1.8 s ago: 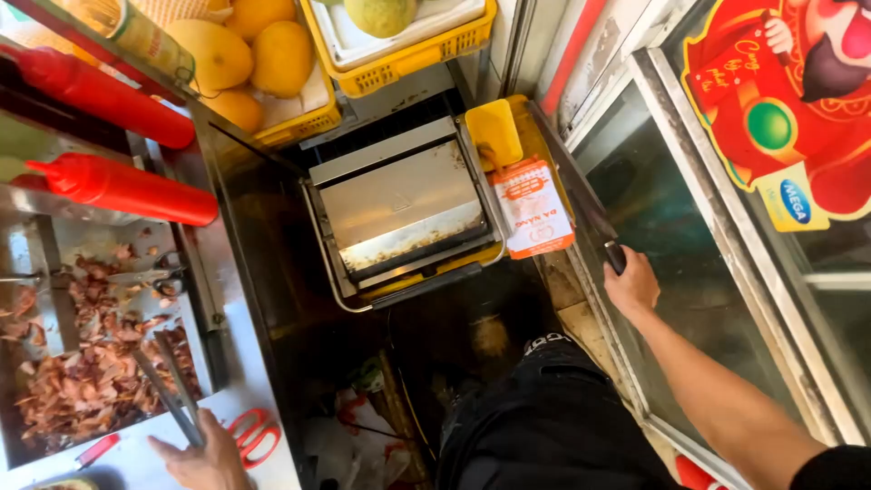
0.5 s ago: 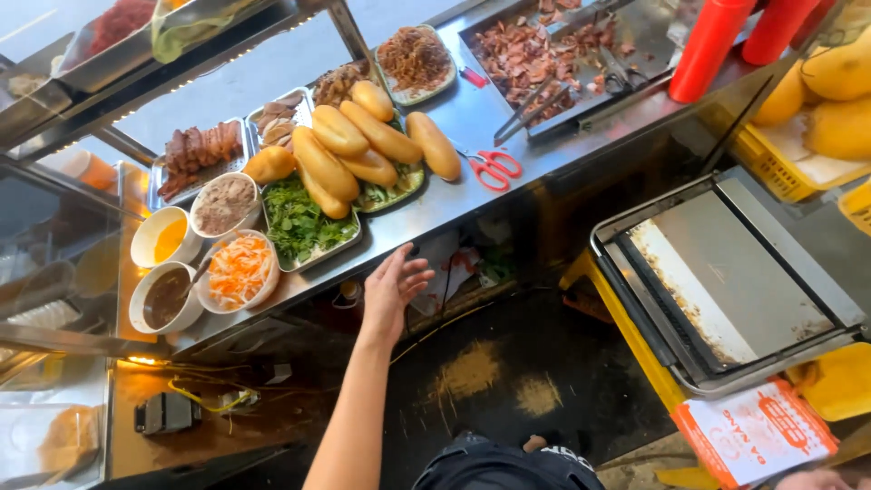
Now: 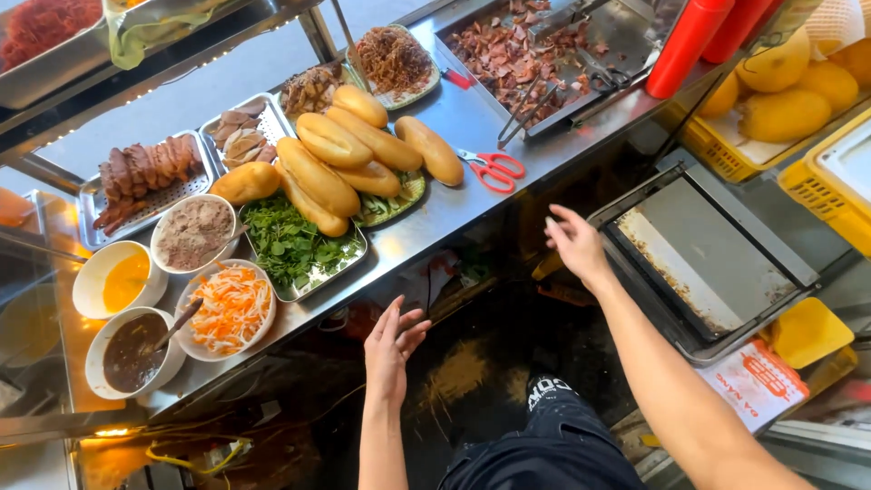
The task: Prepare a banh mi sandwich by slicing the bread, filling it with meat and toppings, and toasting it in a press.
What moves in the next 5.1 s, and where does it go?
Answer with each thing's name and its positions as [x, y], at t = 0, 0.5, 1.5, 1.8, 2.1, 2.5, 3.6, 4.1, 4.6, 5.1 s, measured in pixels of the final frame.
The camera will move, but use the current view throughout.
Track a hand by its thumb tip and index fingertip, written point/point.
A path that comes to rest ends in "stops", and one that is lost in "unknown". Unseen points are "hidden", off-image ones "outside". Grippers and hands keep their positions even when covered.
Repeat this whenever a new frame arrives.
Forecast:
red-handled scissors: [487, 166] [487, 166] [437, 212] [468, 247] [459, 260] [426, 276] [390, 264] [440, 260] [479, 207] [497, 249]
baguette: [430, 150] [430, 150] [383, 229] [346, 242] [319, 210] [291, 199] [276, 224] [310, 222] [422, 181] [392, 142]
baguette: [374, 139] [374, 139] [374, 139] [374, 139] [374, 139] [374, 139] [374, 139] [374, 139] [374, 139] [321, 202]
left hand: [395, 310]/[399, 299] [389, 252]/[390, 253] [407, 268]/[392, 253] [321, 268]/[367, 249] [297, 220]/[339, 204] [282, 195]/[303, 197] [322, 240]/[334, 228] [347, 252]/[347, 237] [384, 238]/[383, 212] [343, 216]/[304, 191]
right hand: [551, 224]/[554, 209] [513, 186]/[517, 177] [460, 250]/[449, 226] [474, 264]/[476, 247] [470, 286]/[462, 267] [441, 277]/[438, 294] [398, 261]/[406, 286] [432, 273]/[440, 271] [470, 228]/[488, 201] [497, 277]/[510, 254]

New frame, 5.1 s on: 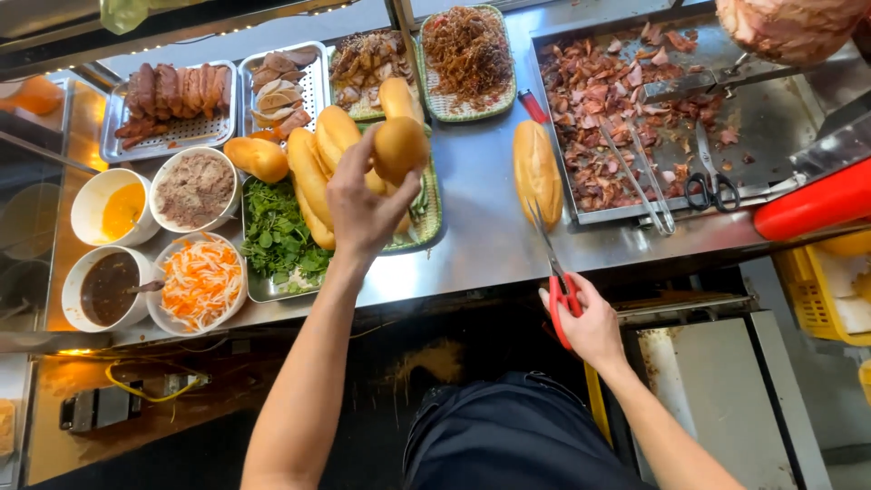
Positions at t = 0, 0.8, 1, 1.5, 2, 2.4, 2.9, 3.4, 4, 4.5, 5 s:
red-handled scissors: [555, 269] [581, 205] [541, 210] [499, 304] [481, 282] [477, 267] [480, 262] [531, 241] [479, 205] [461, 297] [449, 328]
baguette: [399, 147] [498, 268] [443, 242] [370, 171] [386, 192] [407, 212] [406, 230] [500, 232] [491, 202] stops
baguette: [399, 98] [399, 98] [399, 98] [399, 98] [399, 98] [399, 98] [399, 98] [387, 111] [398, 146] [299, 269] [304, 246]
left hand: [416, 173]/[386, 130] [499, 283]/[498, 258] [458, 223]/[464, 208] [360, 138]/[375, 139] [380, 161]/[399, 162] [406, 196]/[414, 181] [412, 209]/[408, 190] [431, 139]/[396, 138] [394, 161]/[361, 164] [283, 225]/[316, 207] [299, 197]/[324, 189]
right hand: [541, 296]/[564, 275] [549, 230]/[569, 207] [521, 237]/[529, 210] [509, 314]/[491, 315] [485, 286]/[481, 306] [472, 277]/[479, 300] [472, 260]/[489, 306] [504, 273]/[531, 242] [482, 230]/[491, 200] [458, 307]/[453, 307] [459, 342]/[449, 344]

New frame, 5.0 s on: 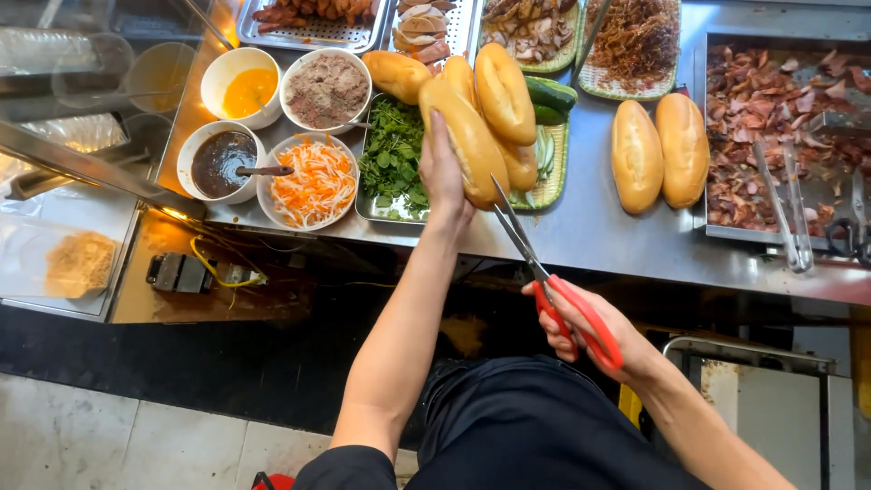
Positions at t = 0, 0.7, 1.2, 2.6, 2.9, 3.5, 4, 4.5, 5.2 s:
red-handled scissors: [544, 276] [545, 231] [551, 229] [538, 187] [542, 194] [534, 297] [524, 257] [527, 243] [532, 241]
baguette: [465, 142] [504, 176] [522, 196] [596, 165] stops
baguette: [504, 93] [504, 93] [504, 93] [462, 132] [448, 198] [433, 146] [472, 163] [484, 194] [489, 191]
left hand: [433, 109]/[441, 114] [482, 151]/[499, 159] [504, 181]/[493, 161] [443, 152]/[411, 155] [378, 168]/[410, 158] [388, 115]/[419, 108] [442, 132]/[457, 137] [461, 173]/[469, 160] [459, 179]/[475, 161]
right hand: [554, 291]/[538, 293] [553, 225]/[536, 272] [564, 221]/[550, 270] [537, 213]/[550, 182] [533, 214]/[550, 185] [542, 311]/[525, 316] [520, 268]/[521, 286] [534, 245]/[514, 277] [549, 240]/[519, 261]

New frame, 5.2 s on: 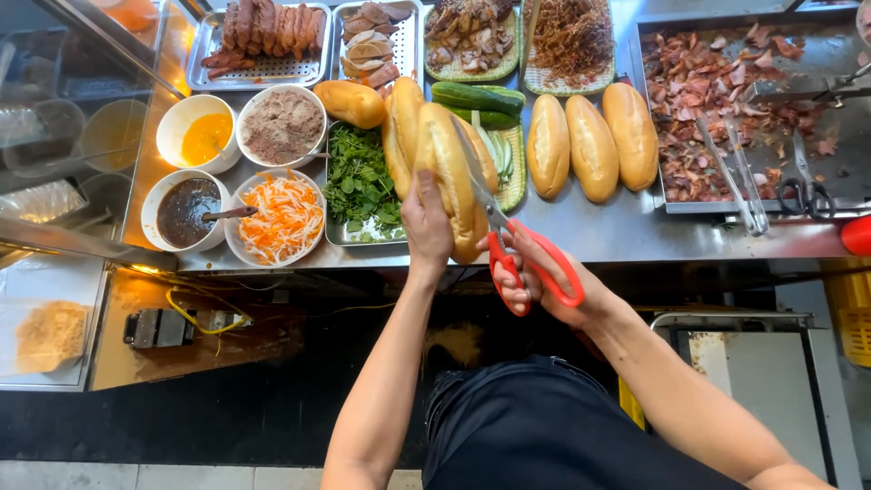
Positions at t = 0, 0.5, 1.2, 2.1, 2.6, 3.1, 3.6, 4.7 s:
red-handled scissors: [502, 225] [535, 252] [644, 164] [546, 286] [526, 242] [535, 223] [564, 201] [640, 180]
baguette: [452, 180] [460, 186] [624, 153] [691, 131] stops
baguette: [350, 103] [350, 103] [345, 125] [443, 132] [480, 145] [498, 154] [537, 173] [616, 139]
baguette: [407, 116] [407, 116] [407, 116] [407, 116] [407, 116] [407, 116] [407, 116] [444, 142]
left hand: [423, 174]/[438, 156] [433, 173]/[434, 156] [373, 124]/[338, 128] [400, 122]/[418, 109] [449, 126]/[445, 125] [471, 153]/[468, 145] [508, 179]/[500, 155] [464, 175]/[422, 167]
right hand: [519, 221]/[493, 247] [510, 266]/[522, 239] [621, 170]/[647, 157] [554, 297]/[536, 304] [518, 258]/[517, 266] [535, 226]/[532, 260] [581, 196]/[561, 238] [604, 194]/[643, 182]

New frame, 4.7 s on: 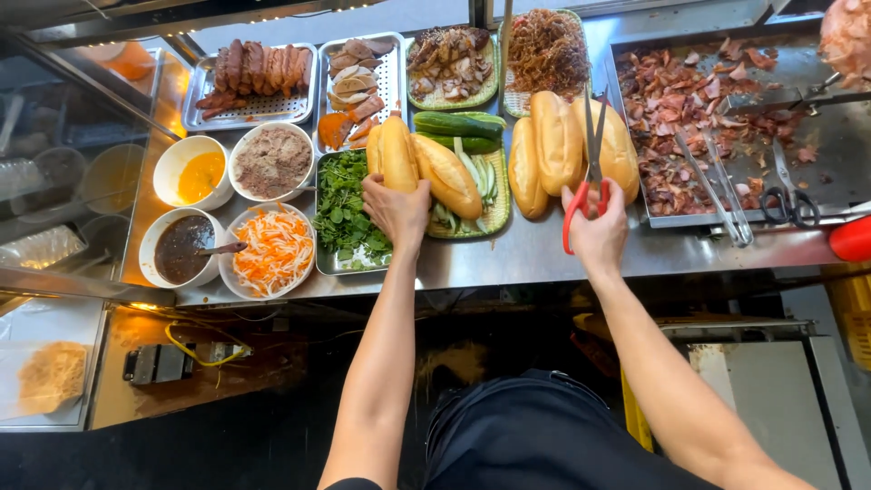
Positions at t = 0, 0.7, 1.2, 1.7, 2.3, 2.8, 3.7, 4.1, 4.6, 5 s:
red-handled scissors: [593, 177] [510, 270] [500, 269] [484, 266] [485, 240] [510, 244] [624, 137] [526, 270] [510, 270] [509, 280]
baguette: [555, 142] [543, 125] stops
baguette: [396, 154] [398, 157] [404, 148] [402, 165] [422, 176] [437, 195] [578, 121] [592, 106] stops
baguette: [448, 176] [448, 176] [448, 176] [448, 176] [448, 176] [448, 176] [428, 174] [420, 160] [405, 159] [390, 155]
left hand: [426, 184]/[384, 179] [354, 146]/[405, 135] [383, 129]/[382, 127] [383, 151]/[379, 144] [417, 175]/[407, 156] [421, 195]/[414, 174] [431, 178]/[420, 192] [392, 154]/[427, 145] [381, 134]/[396, 134] [372, 130]/[386, 133]
right hand: [561, 193]/[598, 179] [507, 285]/[496, 281] [505, 274]/[502, 290] [478, 275]/[478, 283] [493, 239]/[489, 263] [487, 268]/[499, 239] [589, 154]/[629, 140] [524, 280]/[517, 280] [510, 285]/[502, 297] [513, 285]/[507, 302]

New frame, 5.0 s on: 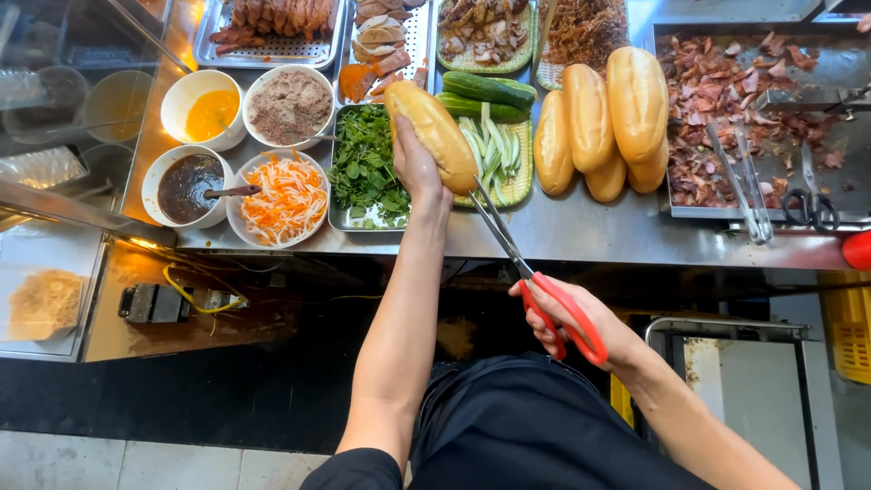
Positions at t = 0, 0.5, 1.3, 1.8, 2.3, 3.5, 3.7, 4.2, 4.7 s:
red-handled scissors: [529, 276] [519, 255] [529, 231] [546, 229] [602, 266] [568, 263] [525, 255] [465, 217] [468, 244]
baguette: [433, 136] [464, 150] [495, 157] [507, 194] [532, 135] [573, 122] stops
baguette: [430, 138] [430, 138] [430, 138] [430, 138] [430, 138] [416, 121] [398, 100] [284, 106] outside
left hand: [404, 109]/[414, 114] [440, 123]/[443, 126] [475, 146]/[464, 133] [486, 182]/[477, 164] [517, 116]/[501, 129] [361, 146]/[380, 135] [383, 130]/[393, 127] [338, 151]/[341, 150] [313, 111]/[330, 113]
right hand: [534, 282]/[525, 298] [508, 261]/[511, 279] [522, 240]/[524, 266] [541, 231]/[546, 278] [596, 268]/[580, 277] [558, 273]/[557, 287] [515, 268]/[518, 275] [456, 226]/[461, 227] [473, 247]/[479, 269]

